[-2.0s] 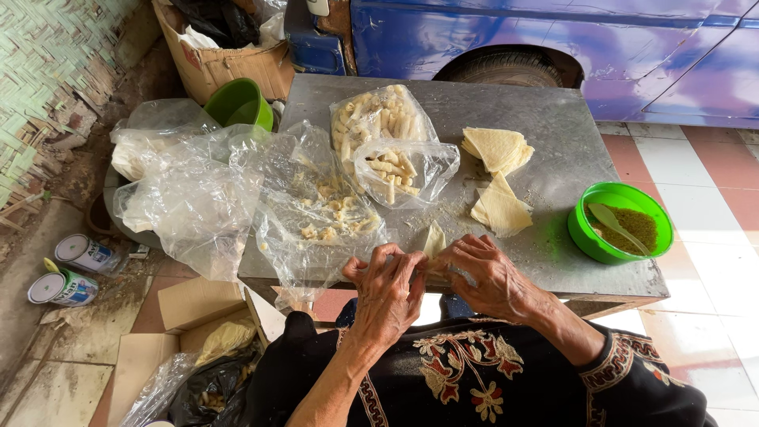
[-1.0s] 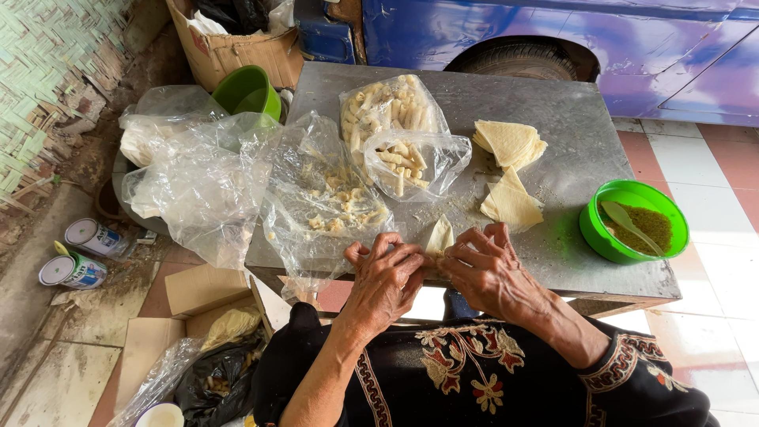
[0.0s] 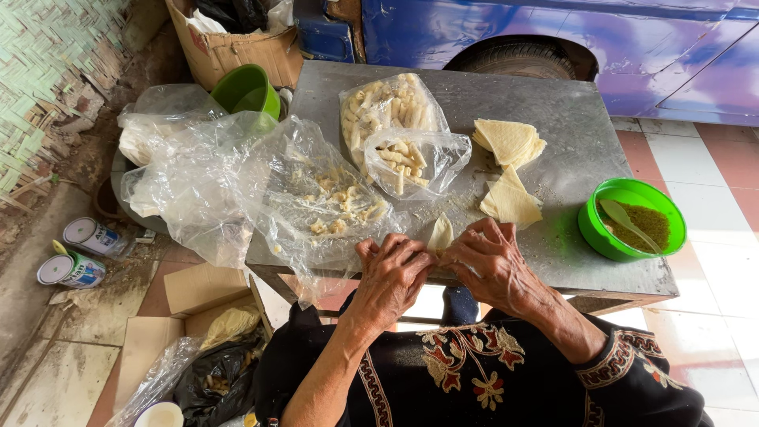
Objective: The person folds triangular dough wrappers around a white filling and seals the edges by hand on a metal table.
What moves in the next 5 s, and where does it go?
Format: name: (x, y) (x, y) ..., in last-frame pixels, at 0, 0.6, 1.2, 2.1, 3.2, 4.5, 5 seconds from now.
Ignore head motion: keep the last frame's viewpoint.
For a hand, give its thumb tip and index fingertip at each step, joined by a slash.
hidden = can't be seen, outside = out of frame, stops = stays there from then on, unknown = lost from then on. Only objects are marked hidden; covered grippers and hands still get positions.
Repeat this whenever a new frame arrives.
left hand: (430, 273)/(433, 261) (437, 279)/(434, 257) (431, 256)/(435, 244) (428, 260)/(431, 237) (431, 255)/(432, 237) (427, 250)/(432, 236) (424, 252)/(431, 233)
right hand: (449, 266)/(447, 255) (456, 267)/(454, 254) (456, 261)/(449, 244) (452, 257)/(448, 240) (457, 243)/(447, 228) stops

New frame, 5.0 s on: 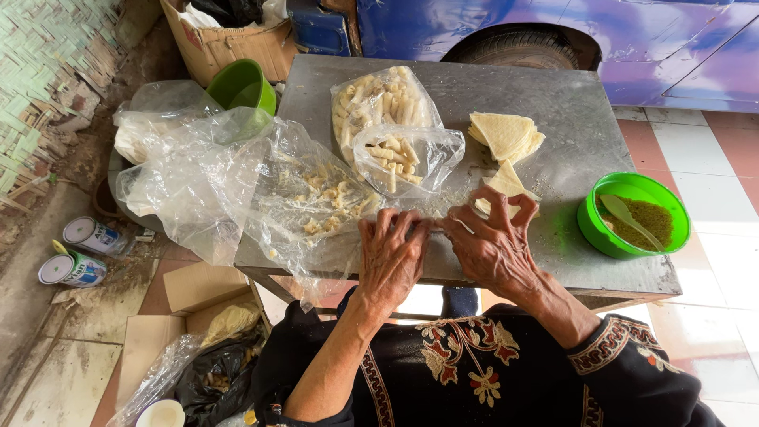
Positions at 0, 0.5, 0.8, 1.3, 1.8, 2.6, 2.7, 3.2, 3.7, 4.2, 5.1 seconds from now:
thin triangular dough wrapper: (436, 224) (435, 215) (440, 205) (430, 168) hidden hidden hidden hidden hidden hidden hidden
stack of triangular dough wrappers: (504, 133) (504, 133) (504, 133) (504, 133) (494, 121) (495, 128) (490, 126) (497, 125) (517, 106) (547, 90) (331, 213)
left hand: (420, 246)/(427, 227) (414, 242)/(424, 206) (421, 234)/(426, 200) (345, 208)/(329, 196) (280, 212)/(233, 205) (261, 211)/(216, 207) (259, 211)/(209, 208) (284, 226)/(235, 190) (287, 221)/(238, 189) (285, 211)/(236, 191) (290, 218)/(233, 187)
right hand: (450, 233)/(442, 220) (458, 230)/(442, 209) (448, 216)/(445, 201) (434, 178)/(433, 163) (486, 113)/(486, 101) (496, 149)/(509, 134) (498, 141)/(512, 137) (507, 143)/(512, 128) (529, 109)/(533, 103) (573, 81)/(556, 82) (340, 218)/(337, 211)

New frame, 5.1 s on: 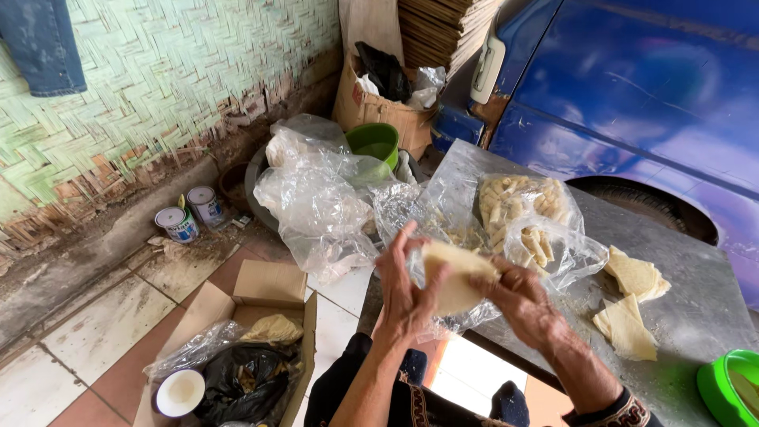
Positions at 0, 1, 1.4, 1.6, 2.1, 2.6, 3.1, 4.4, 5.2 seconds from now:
stack of triangular dough wrappers: (455, 275) (455, 204) stops
thin triangular dough wrapper: (625, 327) (625, 327) (625, 327) (625, 327) (648, 325) (615, 337) (582, 337) hidden hidden
left hand: (448, 265)/(408, 222) (438, 270)/(410, 231) (478, 286)/(462, 261) (563, 349)/(571, 332) (600, 373)/(612, 338) (594, 353)/(578, 312) (553, 333)/(552, 322) (544, 369)/(533, 338) (532, 375)/(533, 342)
right hand: (480, 282)/(471, 276) (477, 214)/(459, 201) (635, 267)/(628, 253) (680, 299)/(671, 290) (652, 326)/(666, 324) (615, 343)/(609, 340) (592, 338)/(587, 321) (520, 286)/(496, 274) (542, 293)/(523, 283)

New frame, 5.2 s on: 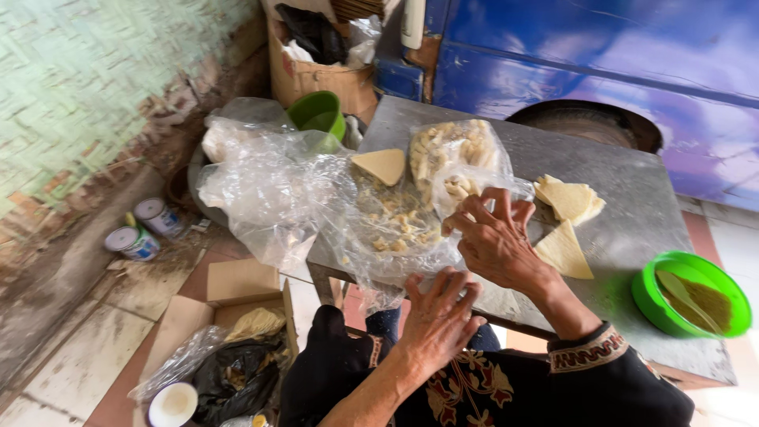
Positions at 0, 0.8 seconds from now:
right hand: (473, 239)/(453, 233) (521, 279)/(497, 256)

